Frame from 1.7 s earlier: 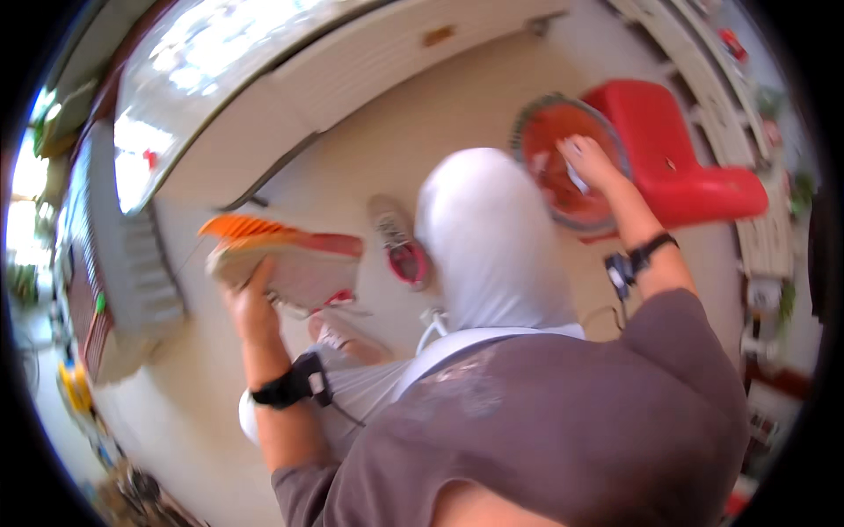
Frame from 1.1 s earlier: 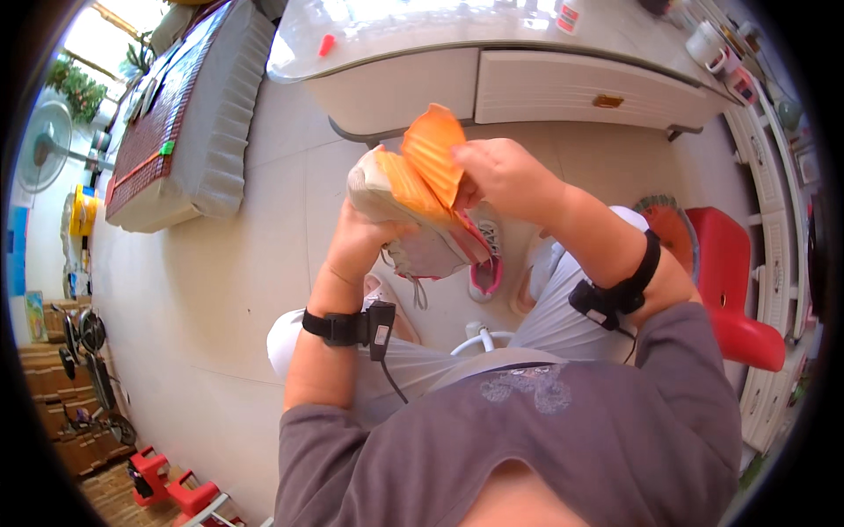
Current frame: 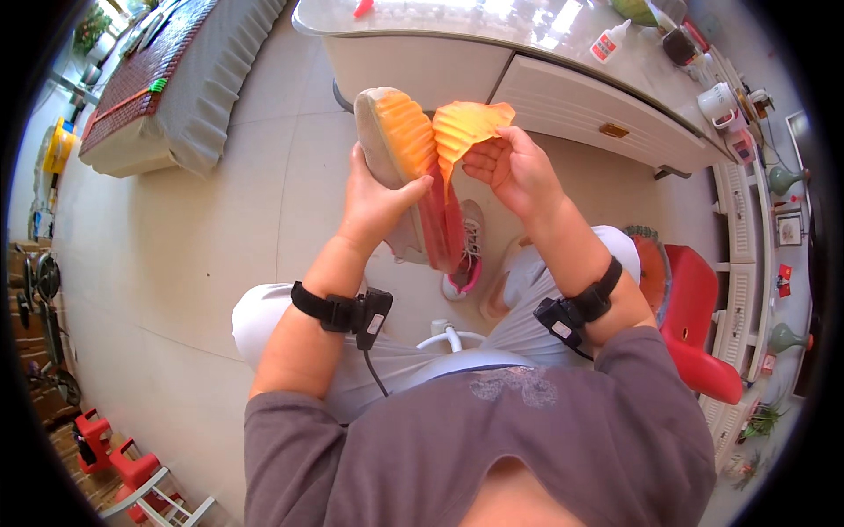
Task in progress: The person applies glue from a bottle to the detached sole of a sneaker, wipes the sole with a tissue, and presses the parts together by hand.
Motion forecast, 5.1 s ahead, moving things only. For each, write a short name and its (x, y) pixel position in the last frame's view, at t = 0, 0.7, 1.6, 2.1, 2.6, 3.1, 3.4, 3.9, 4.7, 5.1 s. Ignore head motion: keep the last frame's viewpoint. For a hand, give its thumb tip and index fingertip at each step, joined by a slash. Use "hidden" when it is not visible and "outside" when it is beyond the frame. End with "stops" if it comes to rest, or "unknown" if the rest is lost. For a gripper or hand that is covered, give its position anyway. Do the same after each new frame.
grey and pink sneaker: (411, 178) (405, 219) (411, 215) (410, 210) (415, 216) (418, 228) (415, 220) (414, 214) (410, 230) (413, 223)
white glue bottle with red label: (608, 43) (608, 43) (600, 44) (465, 125) (480, 121) (474, 135) (476, 136) (478, 131) (477, 139) (515, 99)
orange and pink rubber outsole: (459, 142) (431, 168) (424, 179) (432, 167) (456, 170) (455, 182) (454, 175) (456, 177) (422, 191) (422, 189)
left hand: (430, 177)/(381, 141) (417, 196)/(363, 164) (418, 189)/(375, 164) (405, 196)/(383, 165) (389, 178)/(394, 165) (408, 188)/(406, 177) (406, 190)/(404, 176) (384, 176)/(395, 167) (386, 174)/(386, 176) (369, 170)/(379, 169)
right hand: (501, 128)/(468, 129) (441, 173)/(437, 169) (605, 45)/(595, 40) (472, 130)/(451, 126) (482, 133)/(473, 127) (475, 143)/(469, 138) (475, 143)/(467, 140) (477, 148)/(469, 138) (476, 140)/(464, 140) (507, 103)/(504, 90)

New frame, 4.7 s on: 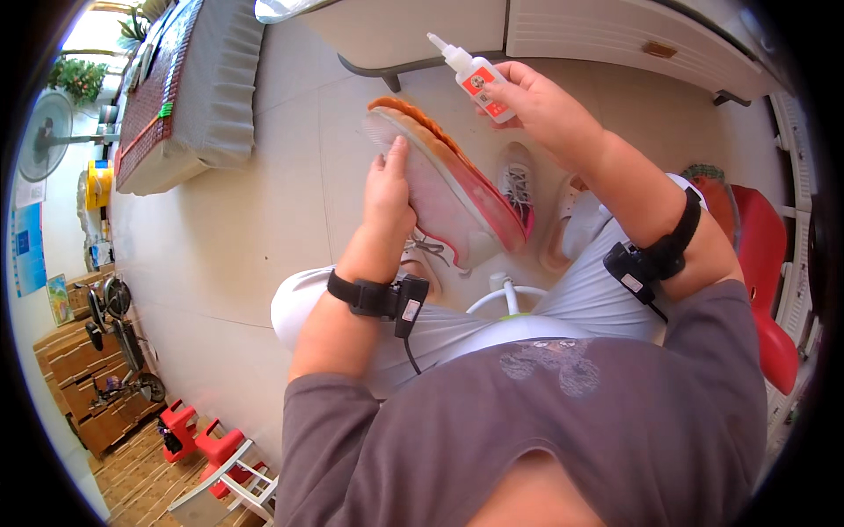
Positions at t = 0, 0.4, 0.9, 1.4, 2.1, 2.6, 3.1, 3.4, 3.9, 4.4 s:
grey and pink sneaker: (442, 191) (444, 183) (438, 165) (431, 164) (434, 165) (442, 184) (440, 170) (438, 172) (420, 170) (422, 168)
white glue bottle with red label: (481, 84) (508, 27) outside hidden hidden hidden hidden hidden outside outside
orange and pink rubber outsole: (448, 148) (447, 145) (445, 127) (444, 126) (486, 120) (477, 154) (492, 132) (511, 100) (501, 78) (511, 82)
left hand: (402, 138)/(408, 137) (383, 137)/(398, 131) (375, 130)/(398, 116) (360, 128)/(394, 105) (349, 128)/(389, 110) (443, 148)/(389, 125) (448, 153)/(385, 126) (415, 148)/(389, 124) (387, 151)/(382, 116) (394, 146)/(378, 126)
right hand: (485, 84)/(476, 85) (508, 34)/(505, 19) outside (469, 161)/(485, 82) (502, 120)/(471, 124) (483, 158)/(478, 140) (486, 118)/(474, 124) (525, 88)/(506, 96) (518, 75)/(498, 78) (524, 66)/(504, 67)

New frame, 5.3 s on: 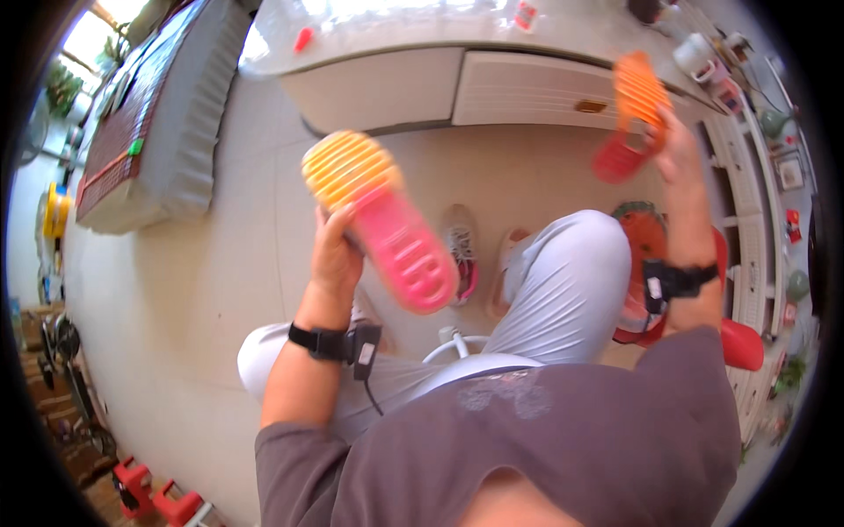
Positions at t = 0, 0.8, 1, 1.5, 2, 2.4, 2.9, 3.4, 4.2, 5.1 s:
grey and pink sneaker: (380, 221) (403, 212) (393, 221) (397, 246) (389, 238) (376, 209) (391, 225) (369, 217) (373, 211) (364, 240)
left hand: (353, 206)/(350, 175) (392, 207)/(367, 175) (377, 208)/(361, 180) (390, 209)/(395, 200) (379, 213)/(380, 193) (363, 204)/(358, 179) (334, 200)/(350, 192) (309, 203)/(322, 192) (365, 201)/(372, 198) (375, 243)/(361, 240)
right hand: (657, 106)/(651, 105) (420, 230)/(449, 157) (407, 230)/(424, 168) (415, 207)/(401, 208) (413, 203)/(405, 211) (411, 244)/(427, 190) (426, 190)/(426, 201) (433, 206)/(422, 200) (426, 199)/(415, 200) (447, 207)/(459, 196)

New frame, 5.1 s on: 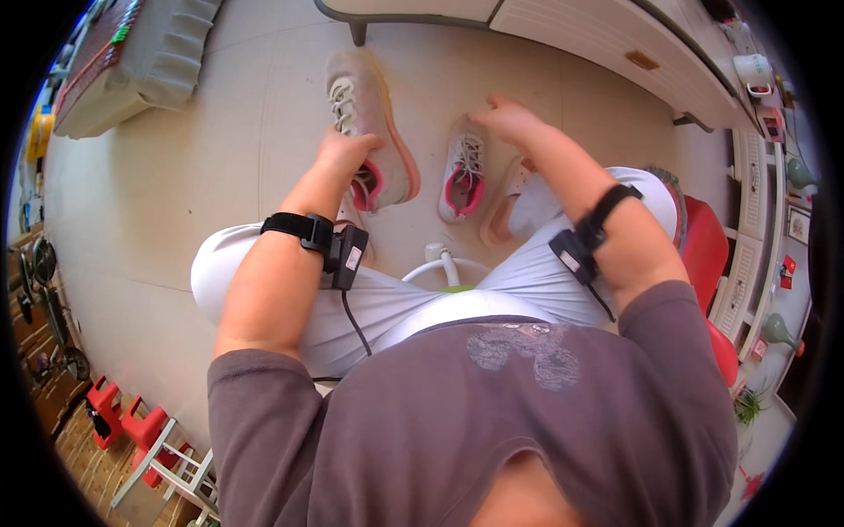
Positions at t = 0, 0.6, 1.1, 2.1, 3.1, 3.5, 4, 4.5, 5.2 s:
grey and pink sneaker: (369, 132) (364, 159) (387, 198) stops
grey and pink sneaker: (463, 171) (458, 169) (378, 75) (440, 122) (429, 110) (429, 100) (400, 103) (425, 146) (431, 147)
orange and pink rubber outsole: hidden hidden hidden (442, 87) (416, 70) (440, 113) (413, 87) (430, 108) (443, 114)
left hand: (380, 137)/(362, 133) (374, 142)/(344, 128) (398, 72)/(387, 109) (406, 115)/(396, 68) (429, 106)/(390, 52) (434, 142)/(396, 51) (420, 107)/(369, 54) (387, 85)/(392, 75) (434, 107)/(416, 70)
right hand: (471, 114)/(483, 107) (474, 176)/(483, 176) (424, 115)/(426, 102) (448, 95)/(439, 53) (442, 114)/(439, 81) (441, 71)/(455, 55) (462, 61)/(451, 39) (436, 94)/(425, 101) (439, 93)/(426, 83)

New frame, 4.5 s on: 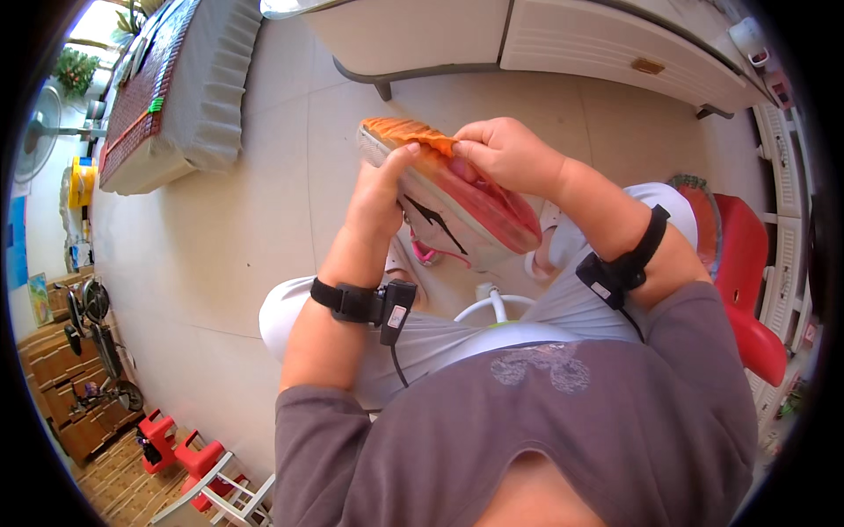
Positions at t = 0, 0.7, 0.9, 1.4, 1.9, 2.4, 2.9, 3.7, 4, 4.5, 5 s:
grey and pink sneaker: (451, 200) (459, 200) (455, 203) (470, 200) (475, 208) (462, 194) (463, 184) (473, 196) (482, 191) (489, 201) (459, 185)
white glue bottle with red label: outside outside outside outside outside outside outside (502, 100) (505, 109) (480, 130) (485, 137)
orange and pink rubber outsole: (455, 161) (468, 164) (465, 166) (471, 151) (484, 180) (482, 168) (486, 152) (499, 164) (505, 170) (500, 184) (453, 145)
left hand: (413, 146)/(417, 133) (457, 160)/(437, 126) (453, 163)/(437, 131) (462, 172)/(435, 147) (447, 177)/(441, 153) (439, 166)/(418, 145) (439, 155)/(422, 137) (436, 166)/(436, 141) (456, 156)/(420, 140) (473, 157)/(443, 132) (417, 141)/(392, 139)
right hand: (457, 147)/(450, 154) (462, 144)/(449, 135) (461, 148)/(451, 146) (458, 141)/(453, 141) (455, 139)/(453, 149) outside outside (486, 129)/(489, 97) (501, 135)/(497, 98) (482, 147)/(476, 105) (478, 173)/(489, 110)

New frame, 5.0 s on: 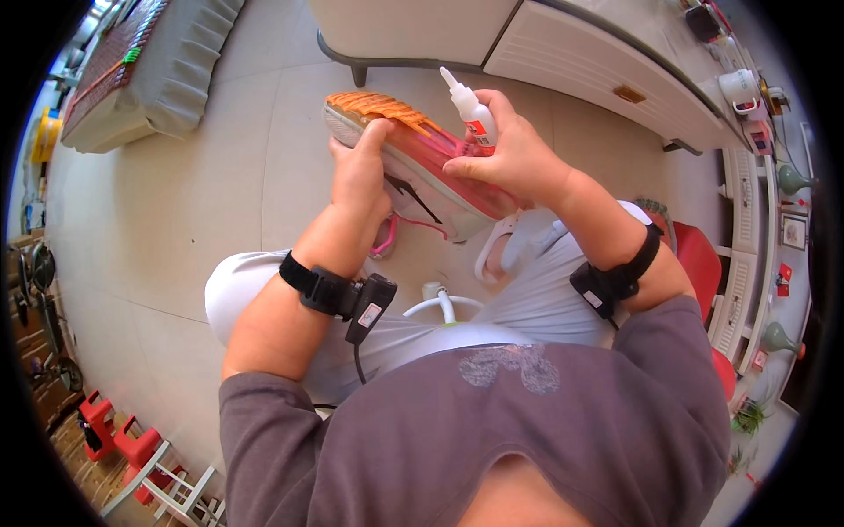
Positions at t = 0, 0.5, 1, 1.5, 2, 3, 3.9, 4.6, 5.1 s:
grey and pink sneaker: (425, 174) (437, 181) (424, 170) (410, 163) (425, 151) (425, 178) (402, 148) (316, 133) (324, 135)
white glue bottle with red label: (475, 120) (484, 119) (586, 58) outside outside stops
orange and pink rubber outsole: (425, 132) (439, 138) (427, 146) (420, 150) (446, 142) (455, 170) (424, 147) (476, 90) (500, 84)
left hand: (389, 121)/(361, 118) (393, 135)/(385, 122) (358, 132)/(377, 113) (410, 154)/(374, 105) (447, 169)/(396, 102) (437, 191)/(404, 110) (420, 173)/(389, 124) (264, 111)/(257, 107) (250, 123)/(258, 123)
right hand: (449, 162)/(470, 102) (466, 140)/(457, 106) (550, 39)/(543, 38) outside (423, 164)/(449, 76) (461, 174)/(472, 179) (434, 178)/(461, 169) (546, 80)/(530, 93) (571, 76)/(558, 82)

